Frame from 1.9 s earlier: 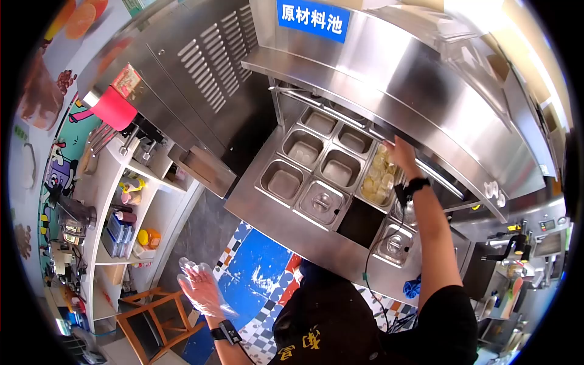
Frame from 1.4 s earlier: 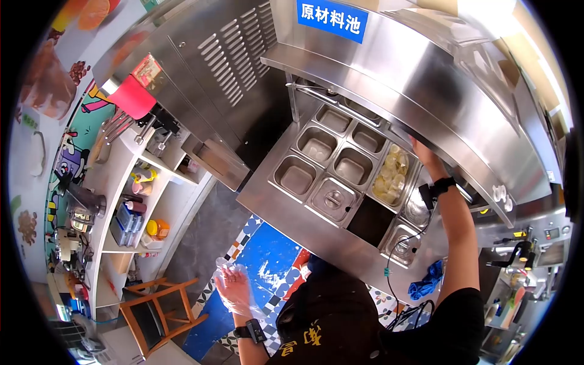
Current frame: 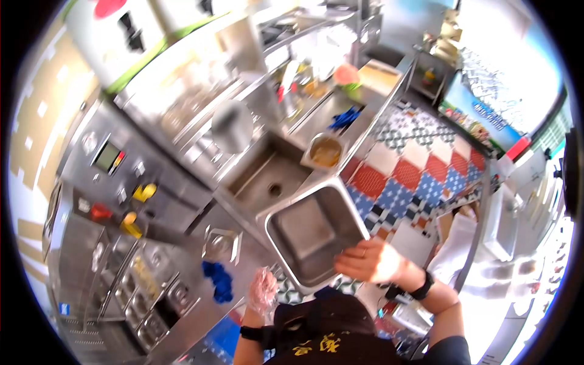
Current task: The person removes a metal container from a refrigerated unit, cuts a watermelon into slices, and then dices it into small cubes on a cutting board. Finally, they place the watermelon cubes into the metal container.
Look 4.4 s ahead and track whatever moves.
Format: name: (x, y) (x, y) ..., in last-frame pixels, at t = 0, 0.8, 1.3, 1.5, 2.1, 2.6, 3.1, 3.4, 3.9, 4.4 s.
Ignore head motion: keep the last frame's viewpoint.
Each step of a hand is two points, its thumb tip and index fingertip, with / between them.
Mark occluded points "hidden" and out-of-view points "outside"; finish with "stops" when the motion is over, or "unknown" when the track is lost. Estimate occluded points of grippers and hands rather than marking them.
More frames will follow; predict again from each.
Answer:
empty steel container: (315, 235) (417, 109) (377, 87) stops
left hand: (259, 272)/(262, 282) (400, 122)/(394, 131) (376, 104)/(369, 104) (375, 103)/(367, 108) (351, 79)/(348, 83) (360, 85)/(364, 94) (383, 92)/(377, 95) (375, 77)/(376, 83) (362, 96)/(361, 102) (371, 116)/(368, 117)
right hand: (353, 270)/(342, 263) (426, 128)/(421, 124) (414, 86)/(411, 85) (390, 69)/(388, 70) (352, 74)/(343, 73) (357, 70)/(354, 68) (352, 65)/(349, 62) (352, 66)/(351, 65) (338, 74)/(335, 75) (338, 81)/(337, 83)

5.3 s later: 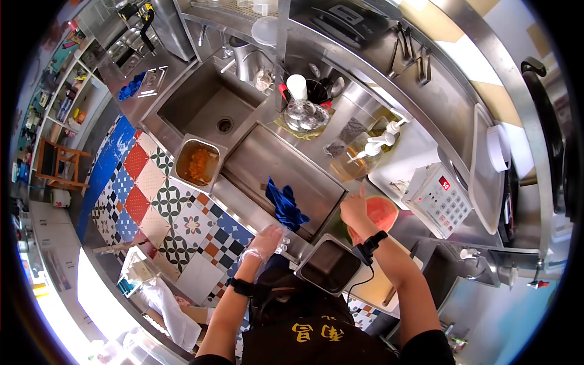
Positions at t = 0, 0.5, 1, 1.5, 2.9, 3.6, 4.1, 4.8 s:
clear plastic wrap: (376, 214) (375, 215) (376, 218) (366, 218) (368, 227) (180, 157) (182, 164) hidden
left hand: (278, 243)/(281, 232) (279, 240)/(283, 232) (285, 242)/(285, 237) (294, 248)/(297, 241) (280, 241)/(280, 235) (208, 271)/(211, 270) (232, 243)/(235, 245) (345, 204)/(345, 195)
right hand: (345, 213)/(347, 210) (345, 223)/(346, 218) (350, 220)/(351, 215) (378, 228)/(382, 233) (306, 236)/(316, 235) (202, 143)/(206, 144) (220, 192)/(233, 183) (328, 329)/(330, 318)

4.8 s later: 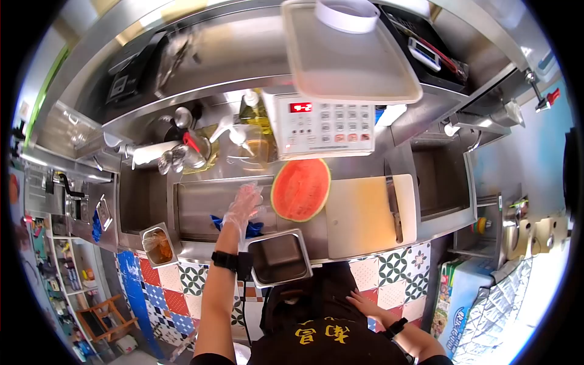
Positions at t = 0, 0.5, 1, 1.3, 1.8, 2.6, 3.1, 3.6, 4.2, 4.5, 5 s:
large watermelon piece: (300, 189) (303, 193) (326, 191) (375, 201) (392, 207) (394, 204) (390, 205) (390, 204) (389, 205) (394, 202) (390, 199)
kitchen knife: (392, 203) (392, 203) (392, 203) (392, 203) (386, 202) (424, 219) (392, 228) (381, 223) (375, 216) (377, 213) (365, 207)
left hand: (256, 197)/(255, 189) (270, 191)/(275, 196) (299, 174)/(304, 183) (352, 184)/(344, 187) (371, 195)/(356, 191) (387, 224)/(365, 189) (380, 224)/(362, 190) (380, 225)/(362, 192) (379, 223)/(363, 190) (391, 212)/(368, 186) (386, 210)/(358, 187)
right hand: (347, 305)/(344, 294) (344, 156)/(335, 159) (358, 174)/(346, 175) (412, 194)/(398, 192) (396, 230)/(402, 223) (421, 231)/(424, 234) (401, 243)/(405, 250) (394, 241)/(397, 246) (392, 239)/(393, 243) (394, 237)/(394, 240) (388, 228)/(388, 231)

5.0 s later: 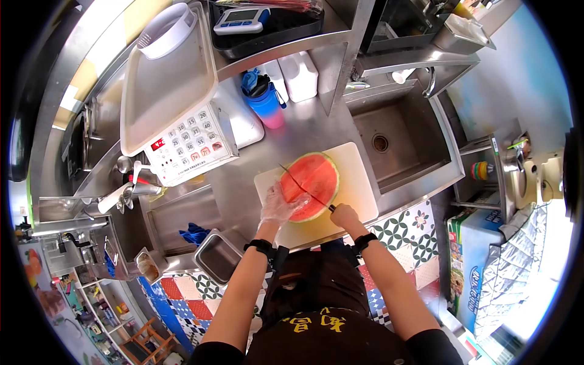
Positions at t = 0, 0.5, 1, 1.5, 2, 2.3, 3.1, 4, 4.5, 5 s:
large watermelon piece: (308, 186) (308, 186) (327, 168) (327, 168) (327, 168) (332, 162) (331, 164) (323, 180) (309, 195) (317, 193)
watermelon quarter: hidden hidden (297, 204) (254, 200) (235, 194) stops
kitchen knife: (308, 192) (308, 190) (322, 181) (279, 183) (316, 190) (388, 174) (374, 151) (350, 168) (328, 187) (353, 144)
left hand: (307, 200)/(274, 180) (307, 203)/(276, 181) (278, 184)/(281, 184) (245, 183)/(238, 184) (300, 180)/(279, 158) (344, 156)/(324, 141) (336, 147)/(324, 144) (327, 166)/(322, 161) (305, 180)/(297, 178) (313, 198)/(304, 183)
right hand: (333, 212)/(337, 214) (332, 215)/(338, 215) (326, 223)/(325, 210) (280, 213)/(277, 202) (327, 229)/(334, 228) (384, 214)/(385, 213) (378, 185)/(374, 195) (350, 198)/(352, 208) (334, 219)/(340, 221) (365, 170)/(371, 165)

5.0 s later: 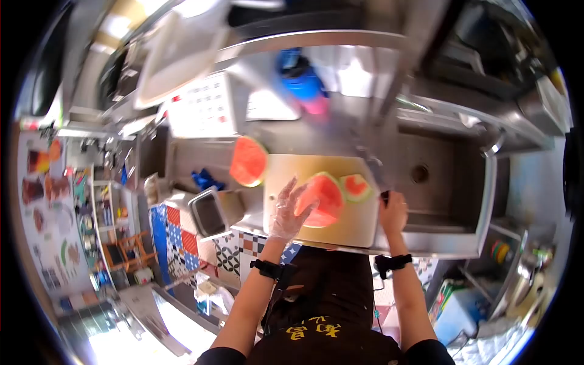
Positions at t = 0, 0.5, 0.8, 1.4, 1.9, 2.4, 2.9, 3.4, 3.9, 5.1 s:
steel container with fruit scraps: (156, 190) (156, 190) (156, 190) (148, 188) (137, 187) (372, 235) (385, 248) (392, 264) (380, 241) (349, 264)
kitchen knife: (374, 172) (351, 164) (357, 166) stops
watermelon rind slice: (356, 187) (356, 187) (366, 189) (353, 190) (354, 159) (369, 262) (377, 271) (379, 284) (368, 260) (343, 275)
left hand: (309, 204)/(306, 186) (157, 219)/(168, 217) (157, 214)/(166, 211) (165, 170)/(164, 168) (146, 174)/(144, 168) (312, 245)/(318, 212) (350, 273)/(354, 253) (349, 287)/(356, 267) (346, 273)/(348, 256) (327, 283)/(331, 265)
right hand: (381, 200)/(390, 198) (362, 186)/(364, 173) (363, 197)/(377, 187) (355, 186)/(361, 192) (373, 163)/(375, 162) unknown

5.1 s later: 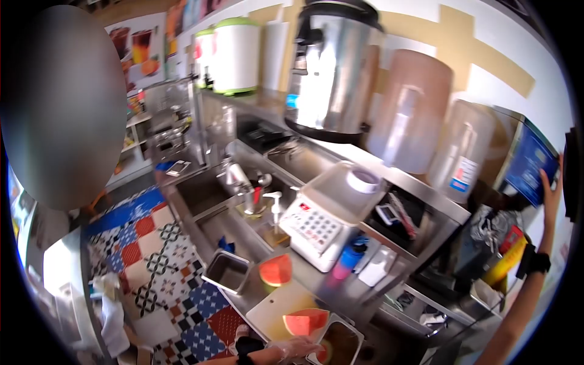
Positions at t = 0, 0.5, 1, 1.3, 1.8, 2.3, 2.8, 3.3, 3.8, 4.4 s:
steel container with fruit scraps: (336, 344) (339, 345) (344, 344) (346, 351) (380, 361) (363, 342) stops
kitchen knife: (339, 319) (339, 319) (339, 319) (339, 319) (339, 319) (339, 319) (343, 319) (336, 335) (342, 339) (324, 343)
watermelon rind slice: (324, 352) (325, 349) (332, 349) (334, 353) outside (355, 344) hidden hidden hidden hidden
left hand: (310, 353)/(316, 346) (305, 352)/(314, 347) (321, 350)/(318, 352) (329, 353)/(327, 352) (319, 315)/(322, 309) (315, 317)/(310, 305) (317, 319)/(317, 309) (323, 324)/(327, 317) (317, 331)/(327, 325) (317, 329)/(326, 316)
right hand: (547, 171)/(560, 155) (543, 171)/(559, 153) (526, 270)/(527, 266) outside outside (372, 346)/(378, 339) (347, 340)/(351, 339) (345, 351)/(341, 358) (355, 353)/(352, 364) (332, 360)/(330, 364)

